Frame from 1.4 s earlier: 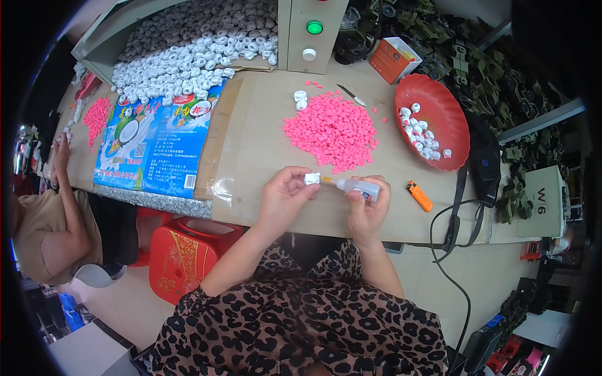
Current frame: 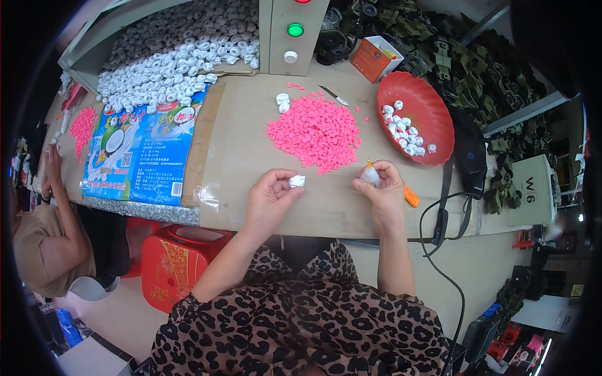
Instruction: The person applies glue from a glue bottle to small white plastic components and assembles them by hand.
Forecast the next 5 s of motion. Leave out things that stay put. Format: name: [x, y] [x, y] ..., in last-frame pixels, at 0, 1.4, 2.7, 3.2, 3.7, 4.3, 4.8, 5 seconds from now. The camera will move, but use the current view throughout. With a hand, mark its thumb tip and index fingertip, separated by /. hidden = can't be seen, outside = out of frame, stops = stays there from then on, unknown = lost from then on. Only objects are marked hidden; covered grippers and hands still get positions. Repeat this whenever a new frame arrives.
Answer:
clear glue bottle with yellow nozzle: [371, 176] [354, 172] [333, 188] [329, 192] [339, 191] [342, 190] [334, 179] [333, 176]
small white plastic component: [297, 181] [299, 181] [299, 184] [298, 185] [264, 145] hidden hidden hidden
small white plastic component: [284, 108] [284, 108] [284, 108] [284, 108] [284, 108] [255, 131] [262, 157] [256, 169]
left hand: [301, 190]/[297, 175] [302, 190]/[300, 173] [300, 192]/[307, 179] [300, 190]/[307, 177] [271, 127]/[281, 130] [269, 131]/[260, 130] [261, 161]/[262, 151] [257, 175]/[256, 164]
right hand: [360, 180]/[371, 167] [346, 177]/[344, 170] [308, 189]/[309, 184] [309, 191]/[307, 185] [317, 188]/[319, 181] [319, 187]/[320, 182] [335, 174]/[333, 165] [335, 177]/[336, 166]

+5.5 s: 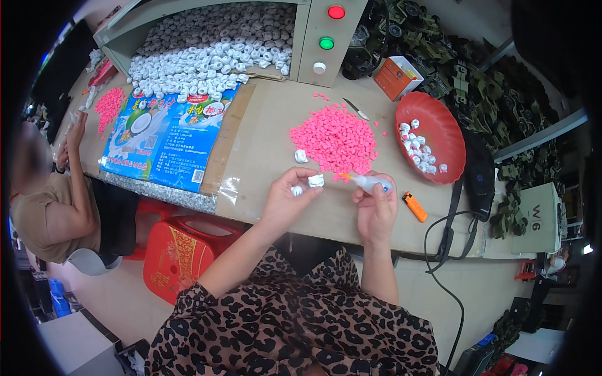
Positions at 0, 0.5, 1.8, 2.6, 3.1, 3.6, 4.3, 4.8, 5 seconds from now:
clear glue bottle with yellow nozzle: [371, 183] [363, 197] [359, 196] [358, 197] [358, 197] [359, 197] [380, 187] [390, 195] [375, 196]
right hand: [377, 188]/[379, 177] [362, 201]/[369, 191] [358, 199]/[365, 190] [355, 201]/[366, 191] [356, 200]/[365, 191] [356, 200]/[364, 191] [388, 189]/[381, 176] [402, 199]/[394, 184] [382, 201]/[380, 188]

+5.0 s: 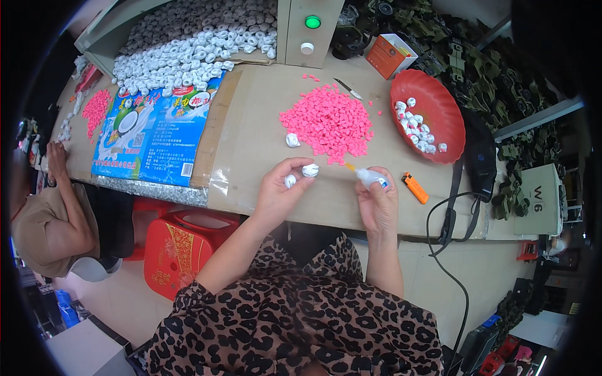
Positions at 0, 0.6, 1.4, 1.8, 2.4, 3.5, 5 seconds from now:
clear glue bottle with yellow nozzle: [371, 178] [371, 175] [372, 172] [372, 181] [480, 181] [458, 123] [361, 188]
small white plastic component: [290, 180] [290, 182] [288, 181] [283, 178] [308, 187] stops
small white plastic component: [310, 170] [310, 172] [308, 169] [303, 165] [327, 178] stops
left hand: [314, 182]/[313, 165] [313, 182]/[313, 167] [312, 179]/[311, 164] [308, 177]/[306, 163] [327, 188]/[328, 172] [322, 191]/[324, 176] [330, 190]/[328, 176]

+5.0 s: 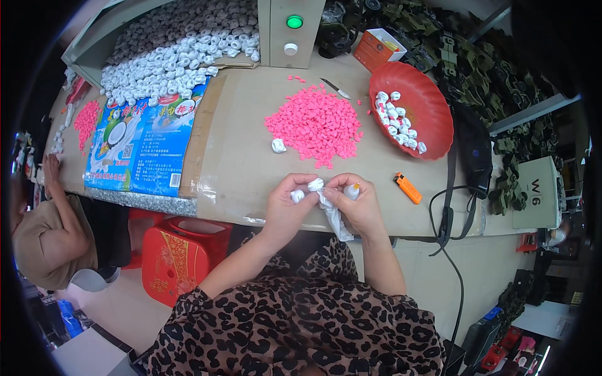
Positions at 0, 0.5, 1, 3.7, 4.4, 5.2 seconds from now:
crumpled white tissue: [334, 215] [333, 216] [335, 216] [380, 168] stops

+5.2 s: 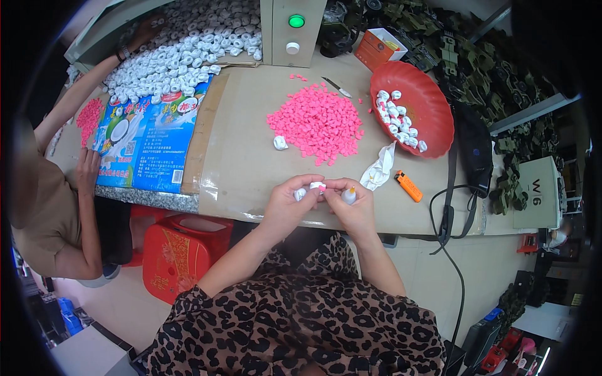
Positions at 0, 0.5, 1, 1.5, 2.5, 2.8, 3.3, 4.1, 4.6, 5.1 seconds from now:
clear glue bottle with yellow nozzle: [349, 196] [349, 192] [350, 183] [355, 171] [348, 178] stops
small white plastic component: [317, 186] [315, 185] [297, 181] [279, 178] [280, 185] stops
small white plastic component: [280, 143] [280, 143] [280, 143] [290, 160] [299, 171] stops
left hand: [319, 192]/[324, 180] [316, 190]/[322, 180] [274, 131]/[271, 129] [294, 163]/[290, 158] [305, 181]/[306, 163] stops
right hand: [328, 192]/[325, 187] [327, 192]/[327, 184] [351, 184]/[349, 175] [364, 174]/[361, 162] [350, 181]/[353, 171] [349, 182]/[352, 171] [346, 182]/[353, 171] [343, 185]/[353, 173] stops

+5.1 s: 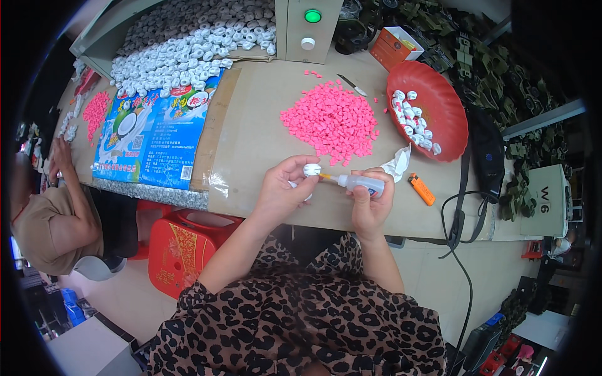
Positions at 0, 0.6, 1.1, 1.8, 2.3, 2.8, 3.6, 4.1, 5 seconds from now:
clear glue bottle with yellow nozzle: [361, 183] [368, 180] [361, 183] [361, 183] [382, 170] [379, 166] [362, 163] [358, 182] [353, 188]
small white plastic component: [308, 196] [307, 196] hidden hidden [305, 192] [293, 186] hidden hidden hidden
small white plastic component: [293, 184] [292, 183] hidden hidden hidden [305, 178] [311, 191] hidden hidden
small white plastic component: [311, 169] [311, 168] hidden hidden [309, 165] [306, 156] [312, 171] [322, 180] [319, 179]
right hand: [357, 187]/[368, 177] [367, 184]/[375, 173] [356, 188]/[368, 176] [356, 187]/[368, 175] [388, 175]/[390, 164] [379, 171]/[383, 155] [351, 164]/[361, 161] [336, 184]/[338, 179] [332, 185]/[330, 180]

